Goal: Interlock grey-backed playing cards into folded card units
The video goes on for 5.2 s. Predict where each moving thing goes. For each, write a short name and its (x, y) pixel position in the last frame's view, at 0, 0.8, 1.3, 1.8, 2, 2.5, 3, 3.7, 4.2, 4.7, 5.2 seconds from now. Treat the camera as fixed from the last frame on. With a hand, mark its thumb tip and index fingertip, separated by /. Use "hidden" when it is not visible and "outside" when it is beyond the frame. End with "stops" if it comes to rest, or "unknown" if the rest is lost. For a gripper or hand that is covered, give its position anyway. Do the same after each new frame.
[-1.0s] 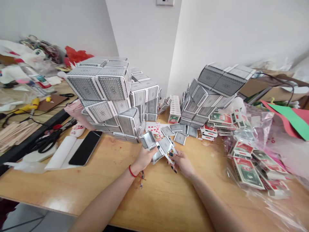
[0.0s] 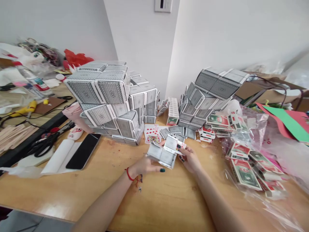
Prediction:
interlocked grey-backed card unit: (165, 153) (161, 163) (161, 163) (161, 163) (161, 163) (160, 166) (159, 168) (158, 169) (158, 170) stops
left hand: (164, 169)/(168, 148) (160, 151)/(160, 152) (161, 152)/(160, 152) (160, 152)/(159, 153) (161, 153)/(157, 152) (162, 156)/(159, 153) (162, 157)/(158, 156) (164, 161)/(163, 153) (164, 159)/(161, 157) (162, 156)/(162, 155) (163, 155)/(163, 156)
right hand: (179, 148)/(179, 147) (174, 149)/(176, 155) (172, 150)/(173, 153) (172, 149)/(173, 154) (172, 149)/(172, 153) (172, 151)/(172, 156) (166, 153)/(170, 157) (165, 157)/(166, 160) (163, 161)/(167, 162) (162, 158)/(167, 160) (165, 153)/(165, 160)

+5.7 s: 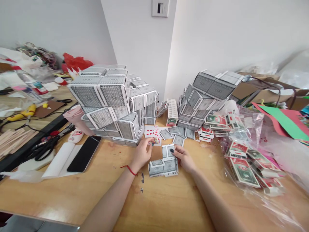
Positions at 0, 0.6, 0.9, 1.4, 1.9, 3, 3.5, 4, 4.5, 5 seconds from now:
interlocked grey-backed card unit: (165, 163) (169, 161) (169, 160) (175, 156) (178, 160) (178, 165) (172, 162) (170, 164) stops
grey-backed face card: (154, 140) (156, 146) (157, 146) (158, 145) (160, 149) (163, 151) (161, 152) stops
left hand: (153, 146)/(155, 139) (157, 151)/(156, 141) (157, 151)/(155, 141) (157, 150)/(157, 144) (161, 151)/(159, 144) (163, 154)/(161, 145) (160, 152)/(162, 147) (159, 152)/(161, 148) stops
right hand: (172, 151)/(172, 153) (174, 148)/(172, 143) (174, 148)/(172, 142) (178, 146)/(178, 136) (178, 148)/(173, 140) (177, 148)/(173, 144) (175, 150)/(175, 145) (172, 152)/(173, 146) stops

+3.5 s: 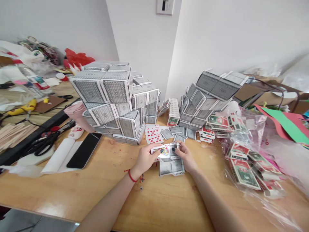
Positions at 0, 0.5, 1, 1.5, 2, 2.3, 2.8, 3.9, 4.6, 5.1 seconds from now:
interlocked grey-backed card unit: (172, 162) (170, 163) (170, 164) (170, 165) (169, 166) stops
left hand: (161, 151)/(162, 146) (160, 151)/(161, 147) (160, 152)/(162, 148) (161, 151)/(161, 149) (162, 151)/(162, 149) (160, 152)/(162, 149) (160, 152)/(160, 149) (162, 154)/(160, 158) (161, 156)/(157, 159) (162, 157)/(157, 160)
right hand: (175, 149)/(176, 144) (172, 152)/(173, 145) (171, 152)/(172, 147) (171, 152)/(172, 147) (170, 153)/(172, 148) (169, 152)/(171, 148) (172, 151)/(168, 150) (170, 152)/(169, 152) (171, 150)/(170, 152) (171, 151)/(172, 153)

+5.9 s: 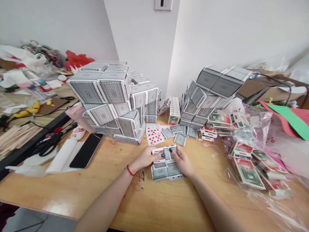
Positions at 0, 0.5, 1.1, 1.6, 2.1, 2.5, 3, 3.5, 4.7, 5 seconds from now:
interlocked grey-backed card unit: (167, 164) (168, 166) (169, 167) (166, 164) (167, 162) (166, 162) (167, 164) (167, 159) (166, 146) (165, 145)
left hand: (164, 157)/(161, 157) (164, 157)/(159, 160) (165, 158)/(160, 161) (163, 155)/(162, 155) (164, 157)/(163, 155) (163, 157)/(163, 156) (164, 158)/(163, 156) (163, 152)/(163, 150) stops
right hand: (171, 151)/(171, 153) (171, 151)/(169, 152) (172, 152)/(170, 153) (172, 149)/(172, 151) (173, 149)/(173, 151) (173, 149)/(173, 150) (172, 150)/(173, 152) (179, 147)/(176, 151) (178, 151)/(172, 147) (178, 153)/(178, 150)

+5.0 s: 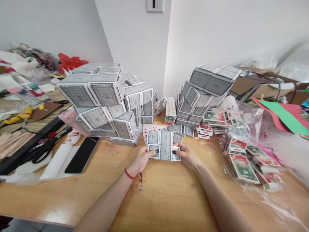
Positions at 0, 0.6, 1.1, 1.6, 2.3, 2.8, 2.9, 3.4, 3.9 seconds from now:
right hand: (175, 152)/(175, 149) (174, 152)/(171, 149) (171, 151)/(171, 153) (171, 149)/(174, 152) (171, 149)/(173, 152) (170, 153)/(173, 153) (170, 153)/(172, 151) (168, 151)/(170, 153) (168, 151)/(168, 154)

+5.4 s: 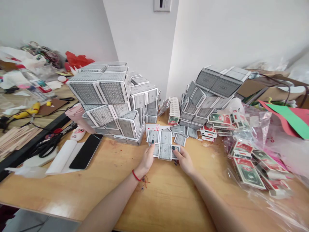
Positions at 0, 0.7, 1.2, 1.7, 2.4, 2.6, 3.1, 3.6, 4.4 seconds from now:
interlocked grey-backed card unit: (163, 144) (163, 146) (163, 146) (162, 143) (160, 142) (160, 142) (158, 148) (168, 162) (174, 175)
grey-backed face card: hidden hidden hidden hidden hidden hidden hidden (162, 151) (168, 164)
left hand: (156, 143)/(161, 147) (157, 147)/(155, 156) (157, 147)/(158, 156) (159, 146)/(160, 149) (160, 147)/(159, 144) (160, 147)/(159, 145) (160, 150)/(162, 147) (163, 152)/(160, 137) (168, 161)/(171, 147)
right hand: (174, 148)/(173, 152) (170, 152)/(173, 156) (170, 152)/(172, 156) (174, 149)/(173, 154) (170, 153)/(172, 162) (170, 153)/(171, 161) (174, 148)/(173, 150) (175, 150)/(174, 148) (173, 156)/(172, 152)

